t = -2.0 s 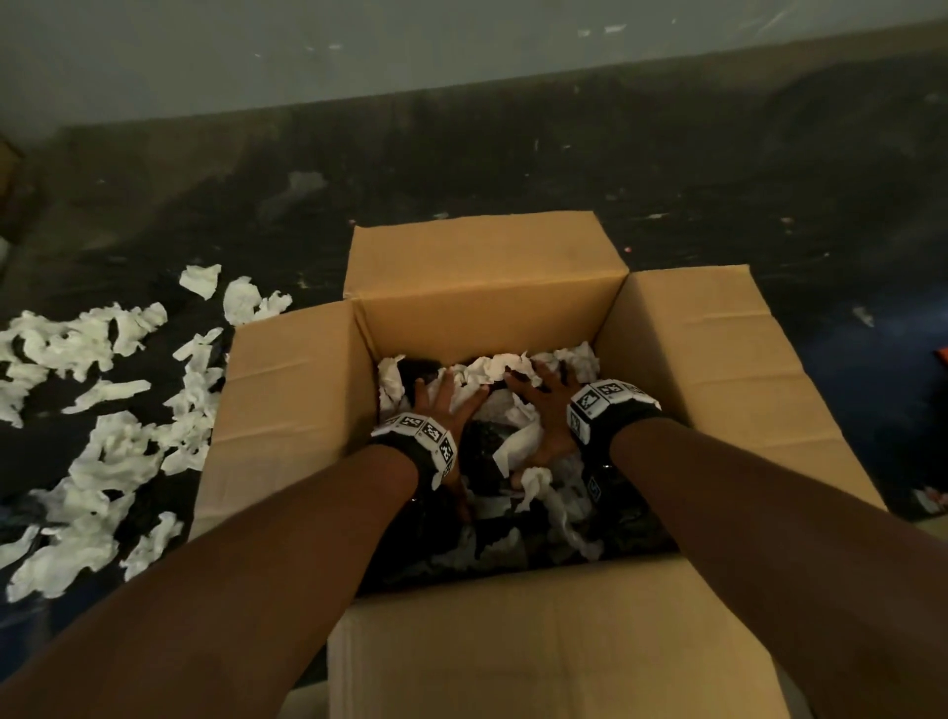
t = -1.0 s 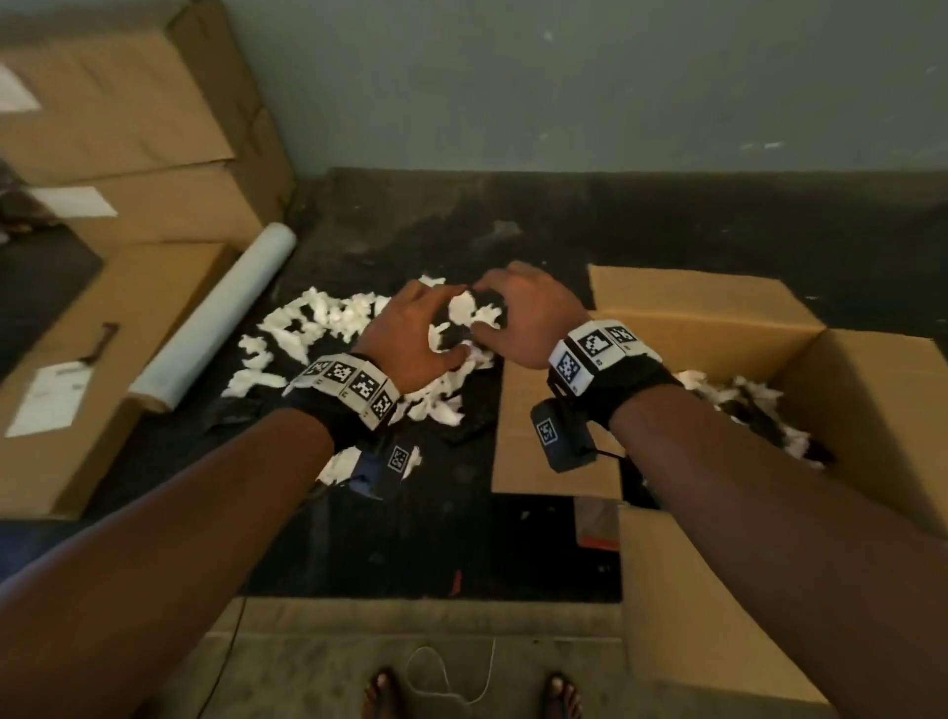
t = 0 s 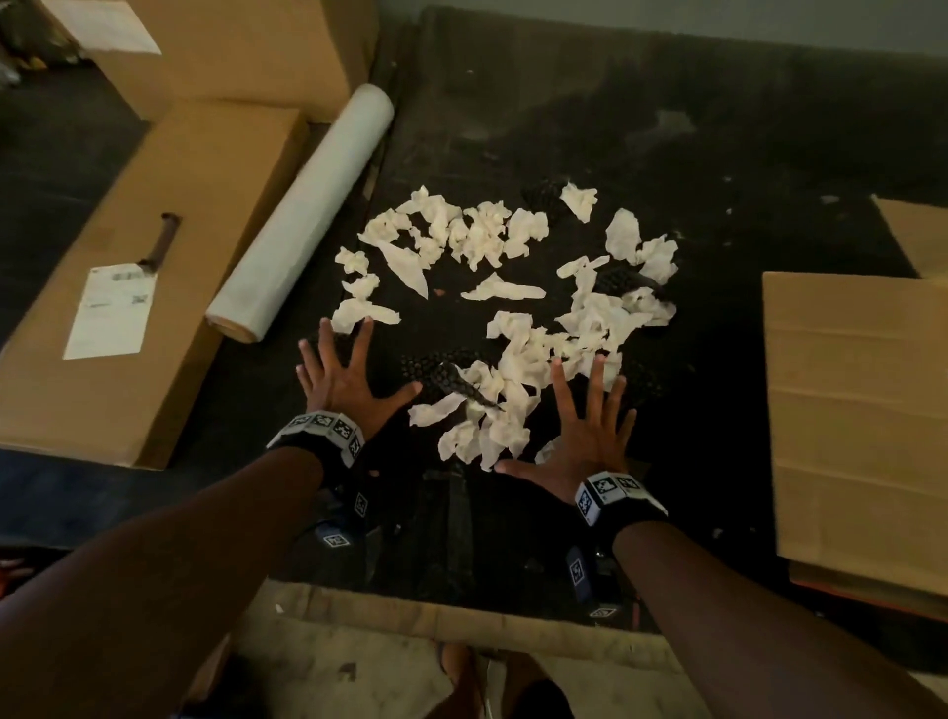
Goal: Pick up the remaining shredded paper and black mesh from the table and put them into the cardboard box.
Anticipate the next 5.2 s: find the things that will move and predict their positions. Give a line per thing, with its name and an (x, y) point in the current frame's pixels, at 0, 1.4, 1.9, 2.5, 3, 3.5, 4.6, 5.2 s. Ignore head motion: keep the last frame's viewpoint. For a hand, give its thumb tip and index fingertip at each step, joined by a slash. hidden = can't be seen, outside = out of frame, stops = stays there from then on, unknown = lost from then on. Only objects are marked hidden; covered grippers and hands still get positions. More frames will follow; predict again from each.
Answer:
large bunch of shredded paper and black mesh: (518, 319) (491, 270) (511, 263) (503, 283) (487, 312) (471, 338) (468, 340) (474, 330)
left hand: (422, 389)/(370, 319) (460, 255)/(425, 208) (512, 263)/(500, 217) (506, 234)/(504, 185) (492, 282)/(501, 228) (469, 397)/(472, 300) (479, 378)/(455, 310) (450, 389)/(399, 297)
right hand: (495, 466)/(559, 361) (561, 244)/(615, 206) (525, 267)/(542, 239) (504, 211)/(522, 180) (492, 268)/(497, 243) (474, 373)/(484, 316) (476, 378)/(482, 320) (514, 356)/(579, 288)

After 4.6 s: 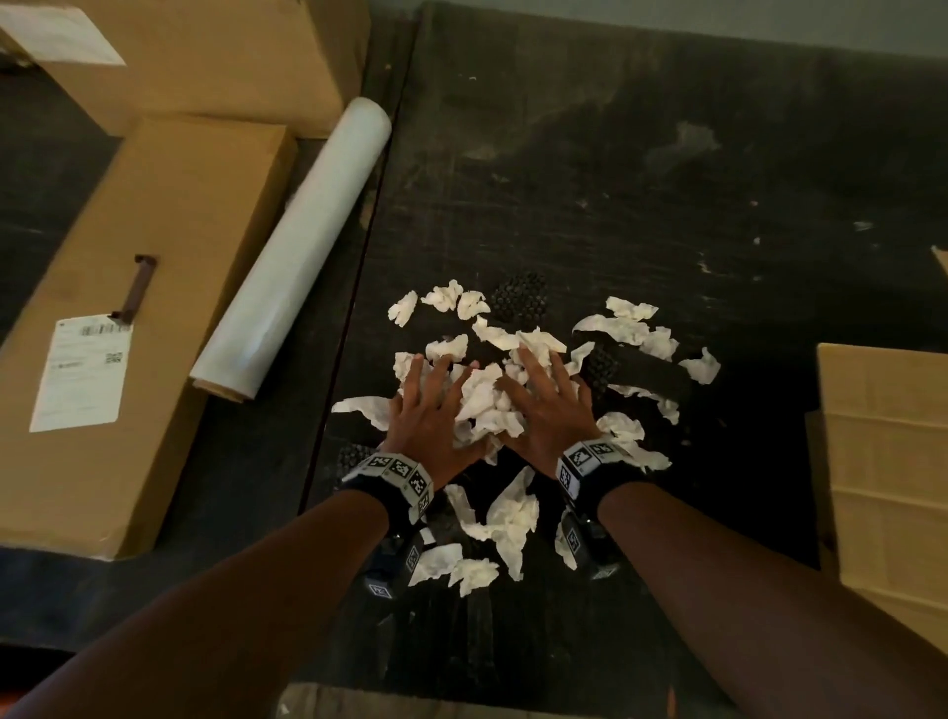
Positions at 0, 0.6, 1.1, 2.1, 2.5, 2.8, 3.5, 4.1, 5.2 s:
large bunch of shredded paper and black mesh: (483, 397) (494, 401) (500, 400) (509, 395) (507, 395) (507, 392) (506, 381) (543, 323) outside
left hand: (496, 442)/(467, 364) (469, 471)/(409, 363) (495, 475)/(443, 356) (509, 462)/(505, 348) (509, 435)/(504, 359) (495, 432)/(503, 372) (486, 412)/(501, 358) (511, 359)/(537, 269) outside
right hand: (492, 439)/(497, 372) (539, 430)/(609, 350) (526, 443)/(590, 367) (507, 459)/(513, 343) (515, 432)/(517, 356) (509, 431)/(515, 365) (532, 426)/(523, 348) (587, 366)/(568, 258) outside

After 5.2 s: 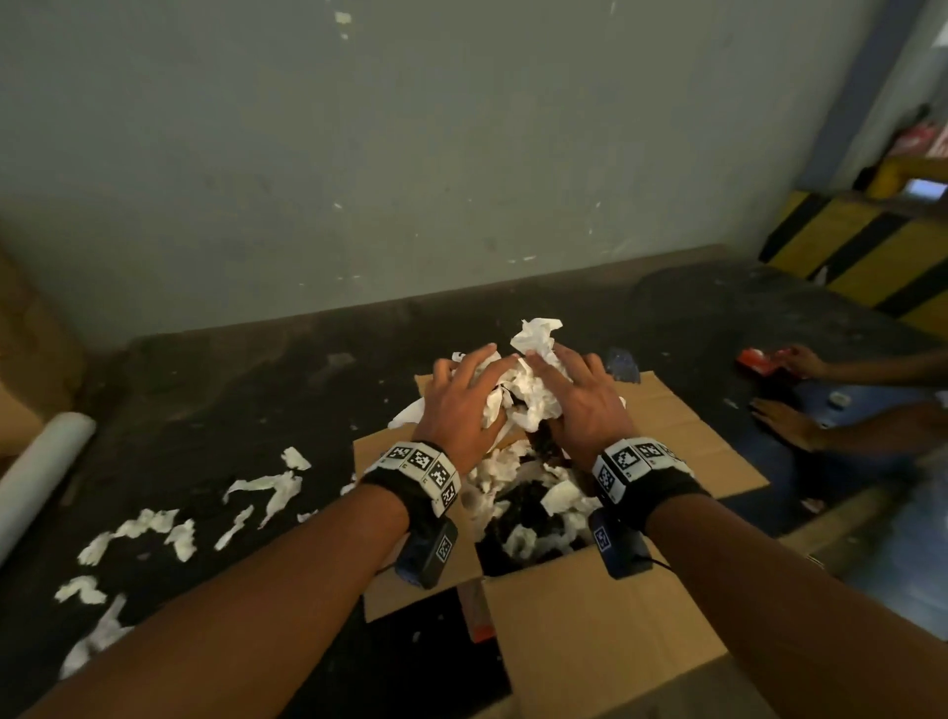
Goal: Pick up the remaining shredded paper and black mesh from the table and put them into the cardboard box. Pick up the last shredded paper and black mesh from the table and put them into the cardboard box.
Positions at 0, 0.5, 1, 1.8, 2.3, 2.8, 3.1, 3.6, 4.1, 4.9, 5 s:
large bunch of shredded paper and black mesh: (518, 388) (560, 437) (555, 456) (536, 487) (558, 482) (541, 492) (537, 495) (535, 463) stops
small bunch of shredded paper and black mesh: (133, 571) (133, 571) (133, 571) (133, 571) (133, 571) (133, 571) (133, 571) (133, 571) (133, 571) (159, 649) (162, 641)
left hand: (502, 406)/(513, 358) (558, 453)/(550, 416) (566, 500)/(537, 416) (511, 509)/(520, 465) (560, 501)/(541, 415) (514, 553)/(516, 458) (522, 554)/(512, 469) (536, 492)/(525, 419) (344, 475)/(315, 410) outside/(127, 668) outside/(138, 649)
right hand: (542, 418)/(533, 356) (578, 456)/(563, 410) (589, 490)/(541, 412) (579, 509)/(536, 461) (582, 485)/(540, 424) (582, 489)/(547, 451) (573, 504)/(535, 459) (575, 477)/(538, 419) (371, 447)/(356, 380) outside/(230, 634) (235, 701)/(228, 624)

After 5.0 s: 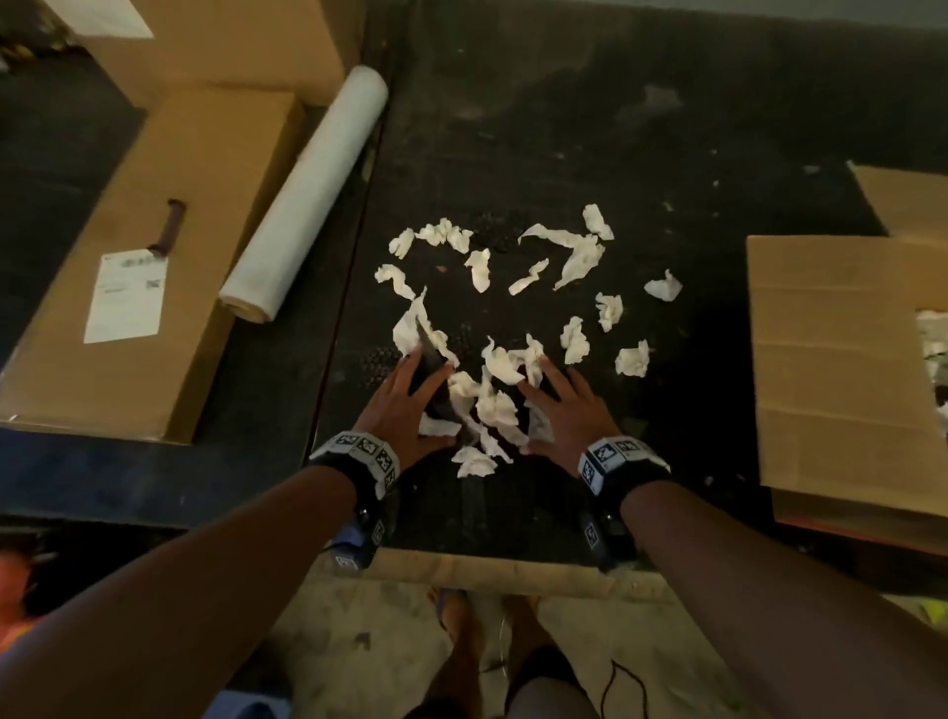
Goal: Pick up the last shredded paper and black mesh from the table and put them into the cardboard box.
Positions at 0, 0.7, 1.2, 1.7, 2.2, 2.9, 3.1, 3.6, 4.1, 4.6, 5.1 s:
small bunch of shredded paper and black mesh: (481, 371) (485, 344) (502, 318) (502, 318) (506, 315) (505, 323) (502, 317) (499, 338) (494, 347) (496, 350) (495, 333)
left hand: (453, 442)/(449, 362) (497, 464)/(460, 353) (497, 337)/(460, 259) (498, 291)/(471, 238) (493, 242)/(487, 187) (518, 239)/(518, 243) (509, 235)/(517, 222) (482, 364)/(486, 302) (489, 358)/(476, 288) (483, 411)/(494, 290) (493, 373)/(493, 283)
right hand: (525, 448)/(522, 377) (524, 435)/(576, 330) (538, 327)/(558, 271) (550, 281)/(578, 248) (547, 242)/(585, 195) (542, 255)/(530, 236) (533, 255)/(517, 231) (518, 365)/(531, 312) (514, 349)/(553, 291) (491, 422)/(506, 300) (483, 381)/(503, 287)

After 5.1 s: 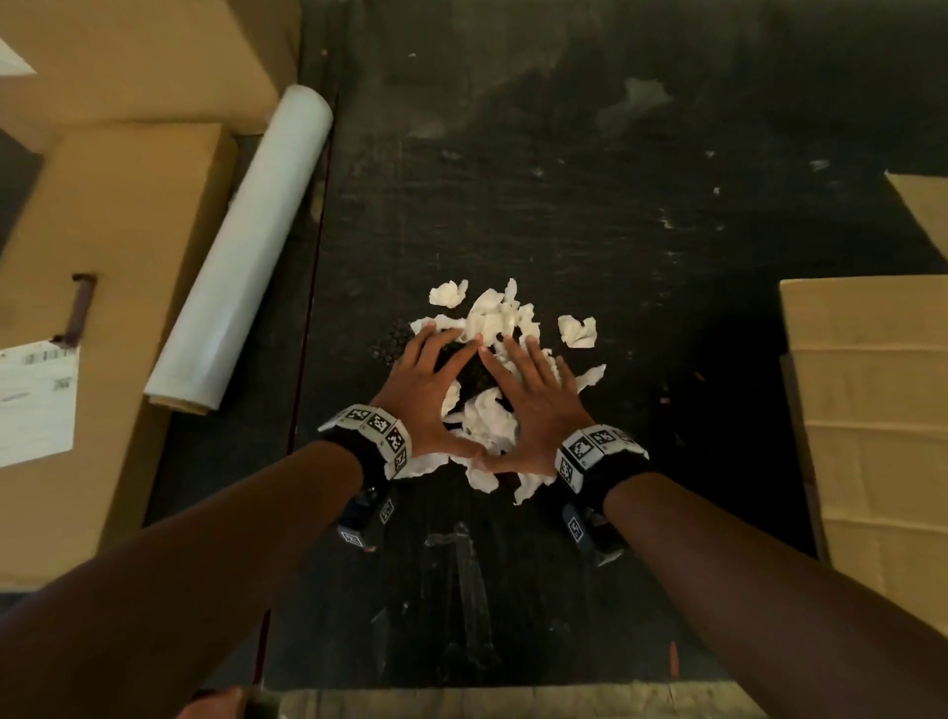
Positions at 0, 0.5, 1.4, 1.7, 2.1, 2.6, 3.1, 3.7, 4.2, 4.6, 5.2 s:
small bunch of shredded paper and black mesh: (483, 393) (481, 404) (475, 416) (477, 414) (481, 416) (481, 409) (523, 317) (833, 227) (925, 321) (864, 367) (798, 409)
left hand: (486, 456)/(476, 341) (493, 446)/(472, 355) (472, 454)/(454, 376) (473, 454)/(456, 383) (465, 458)/(458, 385) (452, 454)/(454, 390) (476, 376)/(503, 281) outside outside outside outside
right hand: (474, 467)/(488, 348) (481, 462)/(482, 375) (489, 469)/(474, 393) (495, 461)/(475, 393) (500, 469)/(477, 397) (486, 454)/(478, 392) (550, 379)/(536, 297) outside outside outside outside

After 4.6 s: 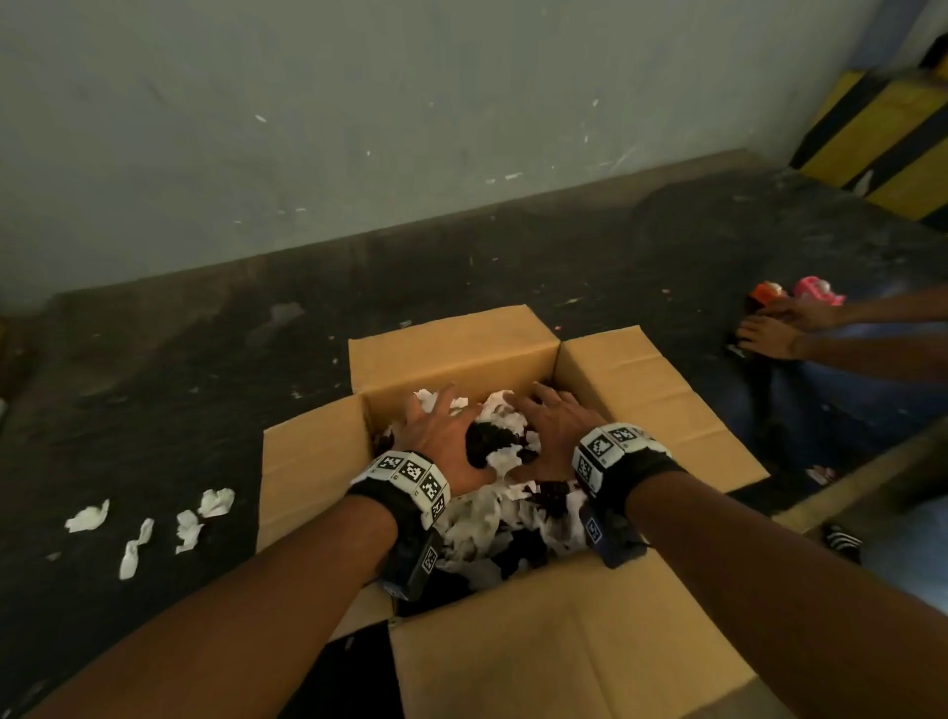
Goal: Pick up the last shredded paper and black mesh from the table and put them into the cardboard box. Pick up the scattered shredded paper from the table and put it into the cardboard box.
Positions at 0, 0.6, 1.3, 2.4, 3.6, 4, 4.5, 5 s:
small bunch of shredded paper and black mesh: (501, 437) (498, 481) (501, 478) (500, 478) (568, 423) stops
small white paper scrap: outside outside outside outside outside outside outside (99, 559)
crumpled white paper scrap: (166, 643) (166, 643) (166, 643) (166, 643) (166, 643) (166, 643) (172, 630) (179, 523)
left hand: (498, 475)/(482, 405) (467, 536)/(483, 430) (471, 512)/(461, 429) (472, 514)/(483, 421) (213, 505)/(218, 448) outside outside/(39, 712) (88, 581)/(108, 553)
right hand: (508, 482)/(507, 393) (542, 506)/(494, 423) (548, 491)/(504, 397) (521, 507)/(480, 423) (258, 472)/(266, 422) (3, 671)/(10, 599) (163, 695)/(131, 648) (169, 537)/(161, 506)

